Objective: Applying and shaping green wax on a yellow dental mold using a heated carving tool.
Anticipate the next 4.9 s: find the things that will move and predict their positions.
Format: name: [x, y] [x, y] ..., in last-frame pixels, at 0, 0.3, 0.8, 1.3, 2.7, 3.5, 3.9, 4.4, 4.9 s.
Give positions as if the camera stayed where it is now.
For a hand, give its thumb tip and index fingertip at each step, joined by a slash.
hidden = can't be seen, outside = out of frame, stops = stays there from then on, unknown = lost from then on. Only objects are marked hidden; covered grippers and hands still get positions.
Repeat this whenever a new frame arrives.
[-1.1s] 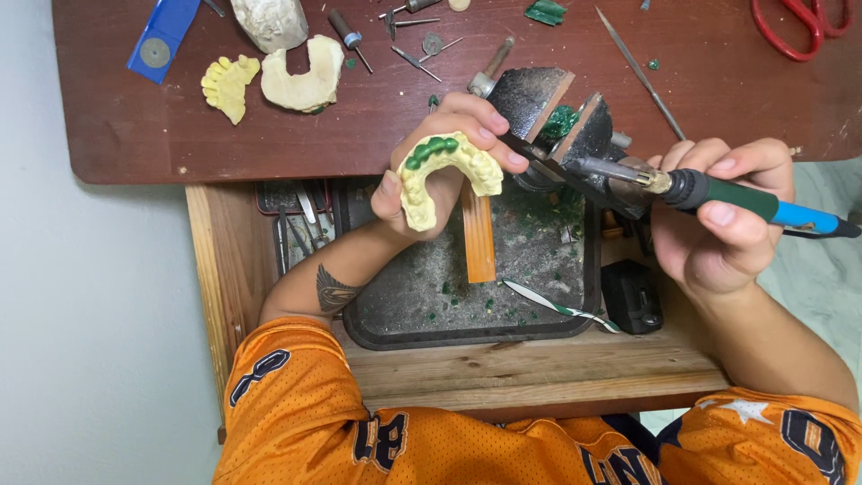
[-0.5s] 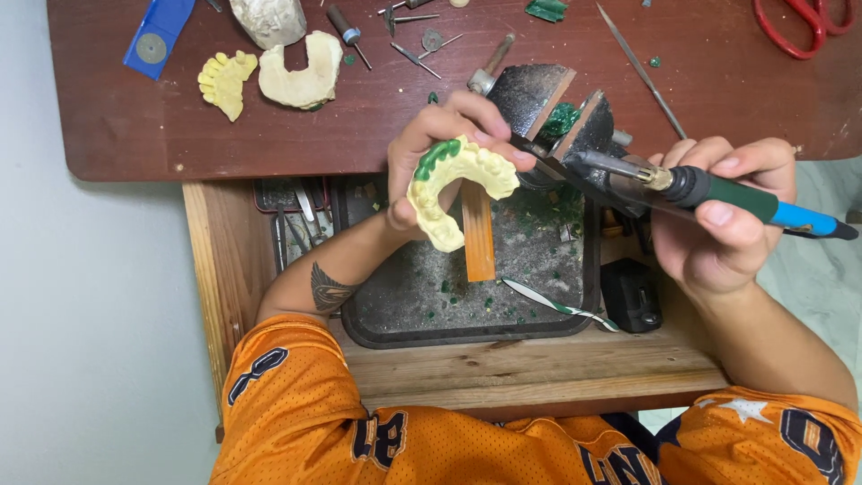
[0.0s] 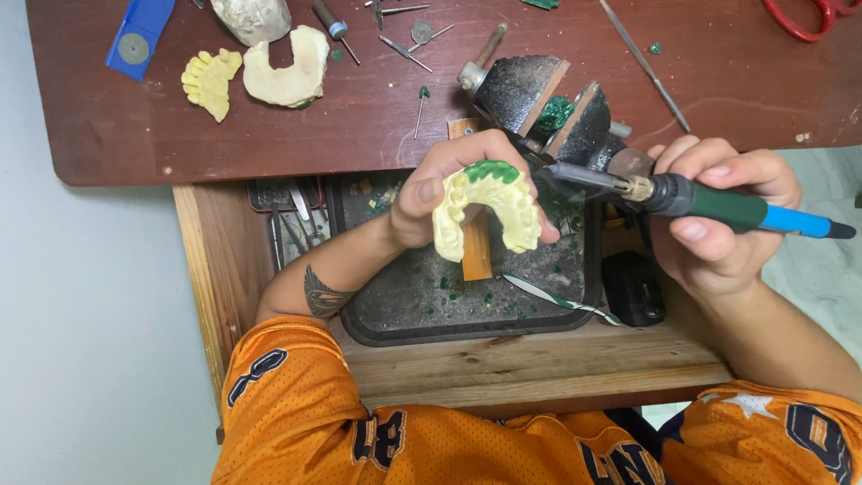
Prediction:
yellow dental mold with green wax: [488, 199] [497, 192] [492, 190] [496, 193] [548, 215] [505, 114] [511, 161] [495, 182] [492, 182]
green and blue heated carving tool: [703, 202] [697, 200] [689, 197] [693, 198] [796, 45] [845, 84] stops
left hand: [444, 192]/[523, 186] [457, 183]/[535, 178] [453, 181]/[527, 168] [453, 186]/[530, 178] [528, 259]/[576, 170] [482, 151]/[521, 72] [515, 197]/[521, 124] [498, 210]/[505, 150] [483, 230]/[492, 125]
right hand: [677, 229]/[716, 185] [669, 228]/[712, 187] [658, 229]/[702, 183] [666, 226]/[712, 181] [775, 40]/[811, 21] [718, 20]/[736, 7] [542, 223]/[537, 160] [515, 226]/[512, 201] [576, 172]/[586, 155]

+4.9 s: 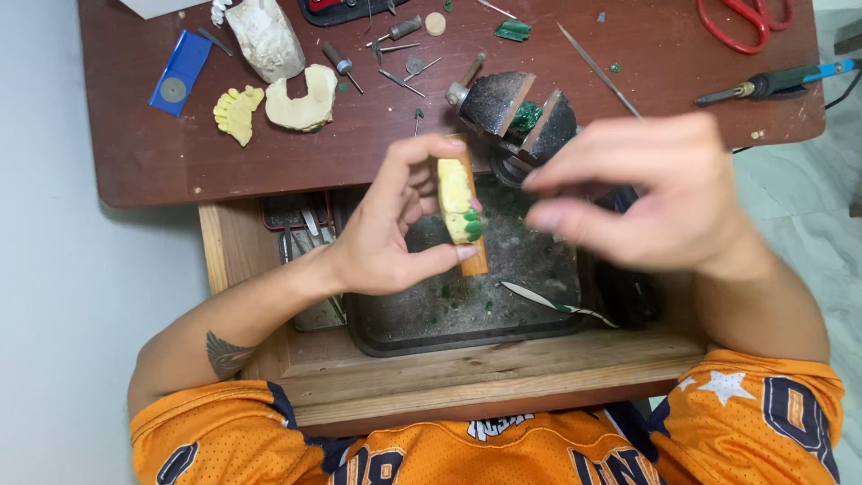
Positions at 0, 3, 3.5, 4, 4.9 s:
yellow dental mold with green wax: [459, 202] [416, 226] [424, 206] [472, 222] [465, 219]
green and blue heated carving tool: [784, 81] [784, 81] [784, 81] [784, 81] outside
left hand: [457, 251]/[452, 147] [443, 258]/[433, 204] [456, 244]/[430, 160] [477, 263]/[478, 189] [476, 261]/[471, 194]

